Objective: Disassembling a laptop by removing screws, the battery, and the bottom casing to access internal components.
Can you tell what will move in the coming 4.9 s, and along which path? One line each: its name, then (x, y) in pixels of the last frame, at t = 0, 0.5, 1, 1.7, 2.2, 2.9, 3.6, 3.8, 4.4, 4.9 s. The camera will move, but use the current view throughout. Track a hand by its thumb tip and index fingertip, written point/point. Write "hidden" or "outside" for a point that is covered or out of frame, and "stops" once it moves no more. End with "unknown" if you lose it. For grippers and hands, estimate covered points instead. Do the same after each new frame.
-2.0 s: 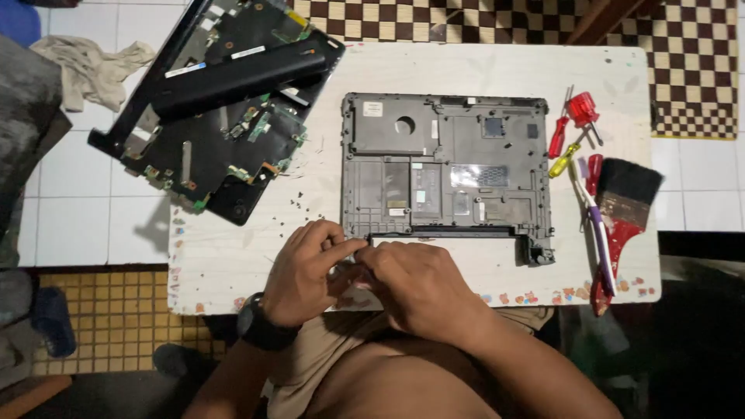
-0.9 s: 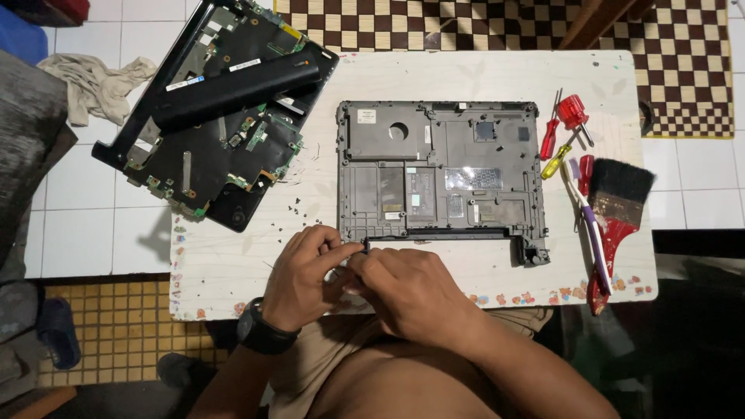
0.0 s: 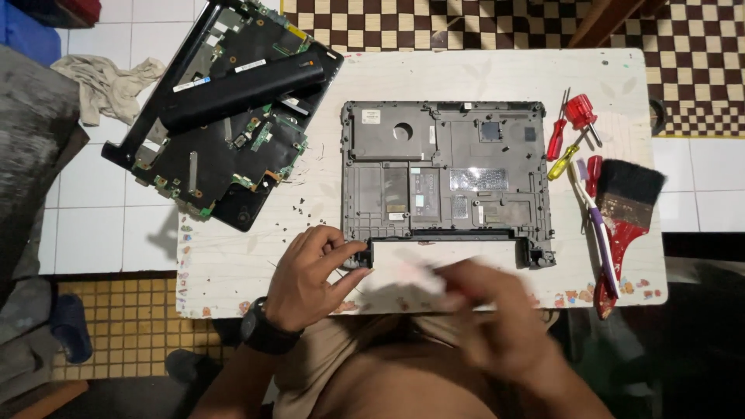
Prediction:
long black laptop battery: (243, 91) (243, 91) (243, 91) (236, 90) (255, 85) (462, 257) (484, 269) (477, 265) (463, 261) (462, 257)
long screwdriver with red and black handle: (456, 286) (599, 237) (592, 233) (590, 241) (606, 243) (563, 289) (591, 297) (580, 290) (565, 283) (552, 285)
left hand: (367, 271)/(361, 246) (366, 272)/(356, 245) (311, 219)/(289, 188) (236, 115)/(214, 70) (240, 112)/(218, 71) (423, 282)/(422, 231) (401, 292)/(355, 235) (396, 284)/(363, 242) (402, 282)/(379, 241) (397, 277)/(380, 244)
right hand: (449, 302)/(436, 270) (608, 246)/(607, 234) (602, 235)/(599, 227) (603, 241)/(597, 234) (622, 245)/(610, 236) (536, 273)/(522, 253) (558, 282)/(553, 258) (546, 272)/(543, 256) (532, 268)/(526, 252) (526, 265)/(526, 235)

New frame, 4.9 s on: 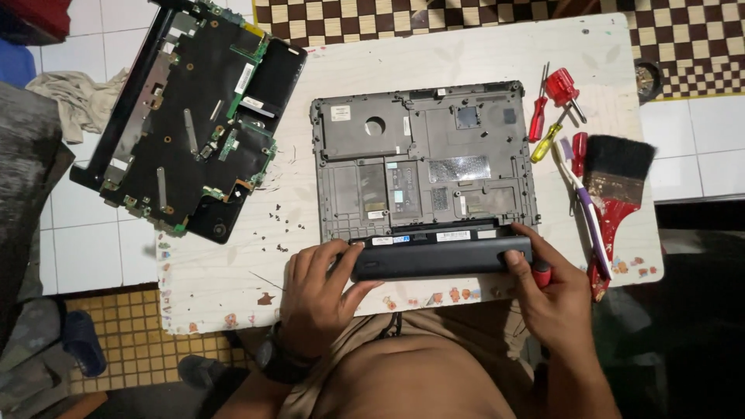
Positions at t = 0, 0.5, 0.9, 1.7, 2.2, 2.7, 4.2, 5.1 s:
long black laptop battery: (441, 256) (445, 261) (445, 271) (447, 249) (441, 248) (436, 248) (465, 249) (453, 251)
long screwdriver with red and black handle: (540, 275) (545, 280) (554, 280) (565, 251) (554, 254) (542, 258) (556, 286) (536, 305)
left hand: (380, 279)/(359, 247) (382, 289)/(357, 252) (366, 292)/(356, 272) (400, 285)/(351, 256) (382, 280)/(357, 233) (379, 281)/(355, 235) (386, 281)/(365, 237) (390, 282)/(371, 239)
right hand: (512, 256)/(512, 224) (516, 263)/(528, 223) (528, 264)/(513, 259) (533, 235)/(527, 217) (525, 240)/(521, 217) (514, 244)/(519, 216) (518, 262)/(536, 250) (508, 282)/(519, 268)

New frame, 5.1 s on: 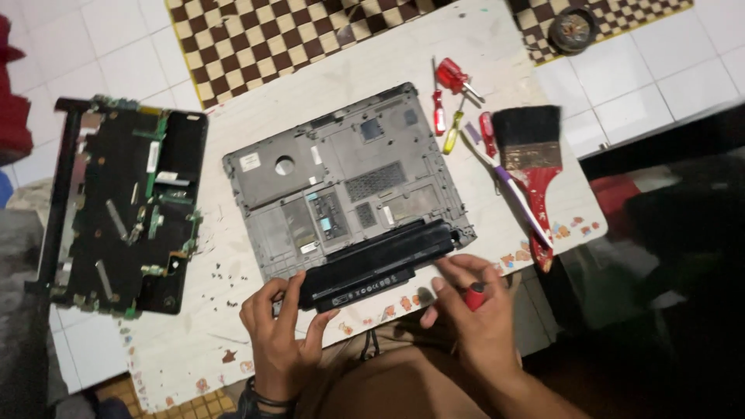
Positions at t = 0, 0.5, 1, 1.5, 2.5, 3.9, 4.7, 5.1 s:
long screwdriver with red and black handle: (473, 298) (462, 293) (458, 286) (462, 285) (462, 285) (452, 300) (448, 311) (456, 299)
right hand: (438, 283)/(452, 263) (442, 266)/(447, 252) (441, 259)/(431, 252) (441, 258)/(439, 283) (440, 259)/(442, 279) (444, 258)/(455, 282) (459, 253)/(447, 293) (457, 262)/(454, 288)

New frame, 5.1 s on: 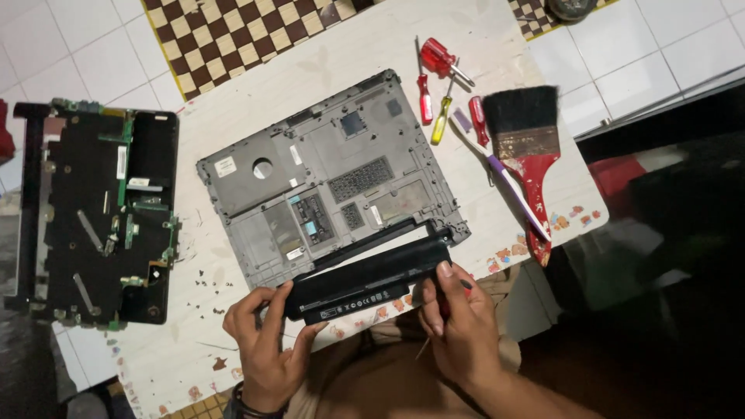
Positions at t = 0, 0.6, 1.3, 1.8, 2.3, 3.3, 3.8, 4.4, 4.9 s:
long black laptop battery: (365, 279) (362, 277) (353, 287) (357, 278) (356, 279) (324, 288) (307, 294) (325, 283) (361, 274)
long screwdriver with red and black handle: (442, 305) (444, 302) (436, 309) (441, 304) (441, 301) (417, 326) hidden hidden (390, 265)
left hand: (316, 324)/(287, 284) (313, 326)/(283, 286) (307, 333)/(268, 298) (311, 328)/(274, 292) (309, 329)/(276, 293) (269, 320)/(253, 295) (267, 324)/(231, 297) (255, 335)/(226, 302) (244, 309)/(198, 279)
right hand: (443, 265)/(440, 293) (438, 264)/(437, 293) (433, 267)/(415, 298) (435, 257)/(421, 291) (436, 254)/(412, 282) (377, 327)/(374, 284) (342, 307)/(301, 265) (339, 309)/(302, 261) (354, 296)/(338, 221)

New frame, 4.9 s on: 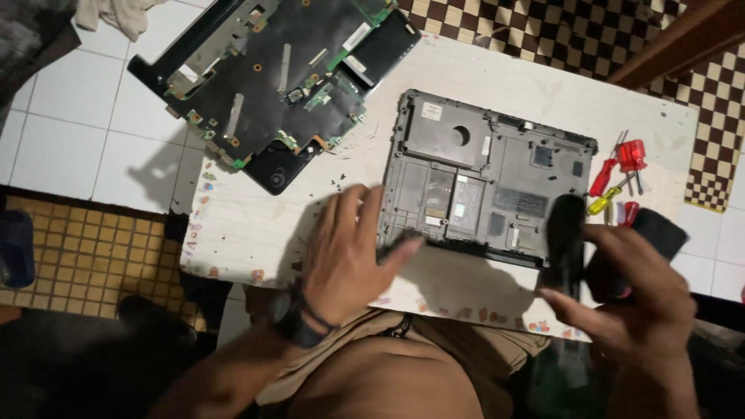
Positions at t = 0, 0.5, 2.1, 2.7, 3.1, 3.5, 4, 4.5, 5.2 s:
long black laptop battery: (567, 279) (577, 304) (591, 372) (636, 353) (636, 339) (638, 332) (625, 324) (609, 308) (580, 306)
laptop bottom casing: (489, 186) (487, 185) (560, 189) (512, 201) (482, 186) (480, 183) (467, 177) (470, 177) (505, 179)
long screwdriver with red and black handle: (619, 290) (608, 304) hidden hidden (672, 348) (672, 339) (656, 339) (642, 334) (613, 326)
left hand: (420, 241)/(380, 187) (420, 203)/(384, 180) (702, 280)/(704, 279) (647, 286)/(633, 280) (602, 251)/(600, 240) (591, 247)/(587, 233) (582, 245)/(577, 214) (572, 243)/(575, 213) (646, 249)/(623, 231)
right hand: (539, 292)/(576, 229) (573, 295)/(595, 263) (617, 344)/(621, 346) (649, 343)/(644, 326) (649, 326)/(659, 309) (643, 317)/(656, 294) (622, 319)/(643, 295) (588, 324)/(621, 290) (558, 331)/(587, 280)

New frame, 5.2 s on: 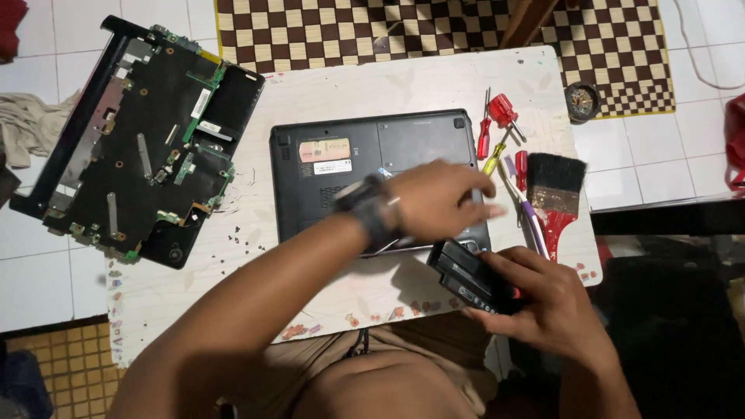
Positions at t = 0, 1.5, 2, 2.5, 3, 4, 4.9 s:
long black laptop battery: (483, 283) (391, 283) (393, 280) (403, 280) (399, 279) (392, 283) (404, 272)
long screwdriver with red and black handle: (516, 292) (504, 266) (501, 286) (493, 294) (485, 294) (485, 295) (540, 299)
left hand: (503, 215)/(497, 199) (309, 297)/(315, 273) (338, 317)/(311, 277) (345, 313)/(306, 265) (323, 307)/(294, 265) (330, 306)/(309, 270) (370, 287)/(397, 242)
right hand: (471, 315)/(481, 257) (465, 270)/(459, 251) (458, 296)/(457, 251) (464, 307)/(454, 258) (455, 303)/(448, 257) (448, 308)/(443, 262) (496, 281)/(520, 232)

